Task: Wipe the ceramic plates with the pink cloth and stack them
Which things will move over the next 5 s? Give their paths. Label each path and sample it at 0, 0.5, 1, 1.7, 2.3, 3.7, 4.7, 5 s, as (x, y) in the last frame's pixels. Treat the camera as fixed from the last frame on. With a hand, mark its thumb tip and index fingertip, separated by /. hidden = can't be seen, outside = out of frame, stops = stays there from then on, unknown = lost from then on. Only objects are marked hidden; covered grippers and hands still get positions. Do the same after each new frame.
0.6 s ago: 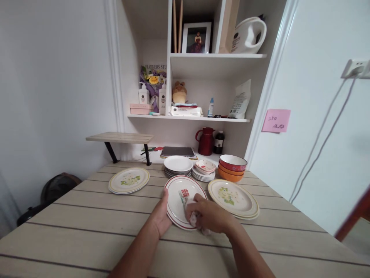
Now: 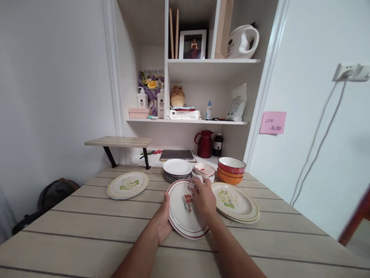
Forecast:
pink cloth: (195, 185) (174, 188) (205, 188) (174, 202) (192, 201) (181, 190) (182, 189) (196, 199)
right hand: (196, 188)/(191, 179) (176, 198)/(166, 190) (208, 193)/(201, 188) (179, 209)/(169, 196) (194, 207)/(186, 201) (183, 198)/(177, 186) (184, 195)/(178, 189) (201, 202)/(194, 195)

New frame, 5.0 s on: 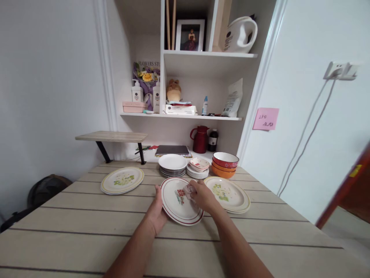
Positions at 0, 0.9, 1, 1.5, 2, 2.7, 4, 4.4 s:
red-rimmed plate with red flowers: (182, 201) (182, 200) (183, 201) (185, 204) (183, 201) (187, 207) (182, 201) (182, 200)
pink cloth: (190, 192) (188, 182) (183, 178) (174, 209) (195, 193) (171, 199) (174, 212) (196, 195)
left hand: (162, 186)/(178, 186) (169, 187)/(179, 187) (170, 187)/(180, 187) (163, 186)/(182, 188) (166, 186)/(180, 188) (163, 187)/(181, 189) (159, 186)/(179, 186) (163, 186)/(177, 187)
right hand: (195, 195)/(188, 189) (190, 184)/(189, 177) (185, 183)/(183, 176) (178, 215)/(170, 211) (200, 197)/(195, 190) (175, 205)/(166, 200) (180, 218)/(168, 217) (201, 195)/(195, 192)

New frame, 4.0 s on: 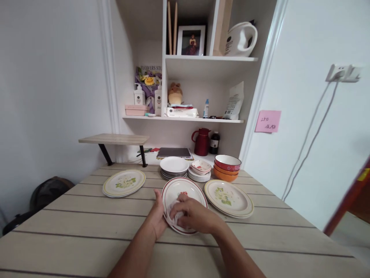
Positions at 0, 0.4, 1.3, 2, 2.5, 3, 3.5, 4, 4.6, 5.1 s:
red-rimmed plate with red flowers: (184, 205) (184, 203) (184, 206) (187, 206) (185, 207) (182, 203) (188, 210) (194, 217) (185, 207) (182, 202)
pink cloth: (176, 215) (198, 198) (185, 223) (183, 179) (175, 219) (199, 192) (197, 184) (179, 189) (198, 193) (179, 214)
left hand: (161, 189)/(181, 189) (164, 188)/(179, 189) (160, 189)/(182, 191) (171, 190)/(181, 189) (164, 189)/(180, 192) (175, 196)/(177, 195) (182, 201)/(184, 197) (186, 206)/(187, 200) (177, 196)/(179, 193) (165, 190)/(176, 188)
right hand: (182, 222)/(170, 221) (204, 199)/(197, 195) (193, 227)/(180, 224) (186, 186)/(181, 178) (179, 224)/(169, 220) (203, 196)/(198, 191) (199, 188)/(195, 180) (181, 197)/(175, 189) (201, 195)/(196, 192) (179, 218)/(171, 214)

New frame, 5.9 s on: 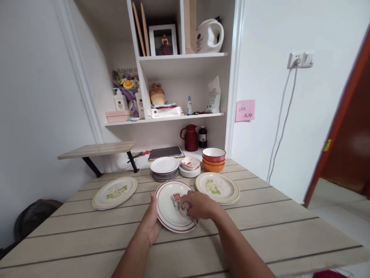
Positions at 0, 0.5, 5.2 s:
red-rimmed plate with red flowers: (177, 206) (180, 206) (219, 187)
pink cloth: (187, 208) (172, 186) (171, 228)
left hand: (158, 194)/(171, 191) (161, 193)/(172, 192) (180, 177)/(182, 174)
right hand: (191, 211)/(183, 209) (173, 190)/(168, 186) (170, 230)/(166, 225)

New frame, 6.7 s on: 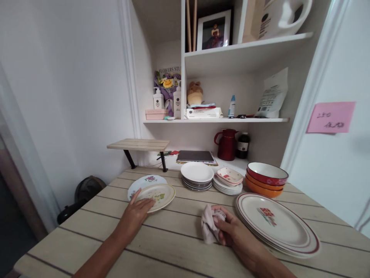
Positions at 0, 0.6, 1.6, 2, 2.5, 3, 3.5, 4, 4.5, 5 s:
pink cloth: (212, 223) (220, 214) (220, 206) (215, 210) (207, 213) (214, 198) (201, 194) (212, 191) (208, 224) (212, 201)
yellow-rimmed plate with green floral print: (155, 197) (227, 250) (215, 218) (219, 222) (220, 233) (212, 225) (220, 228) (213, 227) (193, 213) (200, 217)
left hand: (148, 210)/(157, 205) (200, 245)/(212, 244) (196, 198)/(196, 198) (206, 206)/(206, 201) (209, 222)/(212, 215) (205, 225)/(202, 205) (210, 227)/(204, 205) (204, 225)/(200, 204) (186, 207)/(187, 198) (191, 209)/(193, 201)
right hand: (213, 217)/(210, 211) (223, 210)/(220, 204) (229, 201)/(228, 199) (222, 208)/(219, 201) (206, 224)/(199, 217) (217, 197)/(211, 190) (203, 200)/(197, 196) (215, 195)/(209, 190) (214, 228)/(204, 224) (217, 205)/(212, 198)

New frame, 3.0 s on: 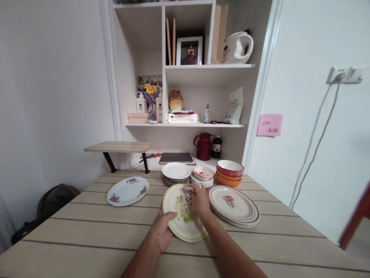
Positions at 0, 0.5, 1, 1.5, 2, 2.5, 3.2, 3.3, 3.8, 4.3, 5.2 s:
pink cloth: (190, 192) (179, 189) (189, 186) (184, 215) (189, 195) (181, 190) (182, 191) (182, 191) (189, 207) (167, 219) (171, 205)
yellow-rimmed plate with green floral print: (186, 212) (190, 213) (186, 213) (171, 205) (176, 207) (189, 219) (189, 223) (188, 223) (173, 206) (181, 214) (181, 212)
left hand: (181, 215)/(180, 200) (184, 215)/(181, 199) (180, 214)/(178, 199) (166, 202)/(167, 196) (169, 203)/(172, 197) (178, 205)/(181, 197) (178, 208)/(181, 200) (178, 209)/(180, 201) (166, 201)/(168, 195) (159, 197)/(176, 199) (157, 196)/(175, 195)
right hand: (193, 191)/(188, 186) (181, 194)/(175, 191) (191, 190)/(186, 186) (189, 218)/(181, 216) (192, 198)/(188, 193) (182, 197)/(176, 188) (183, 195)/(177, 192) (184, 195)/(179, 192) (194, 209)/(188, 206) (172, 226)/(160, 228) (177, 211)/(166, 206)

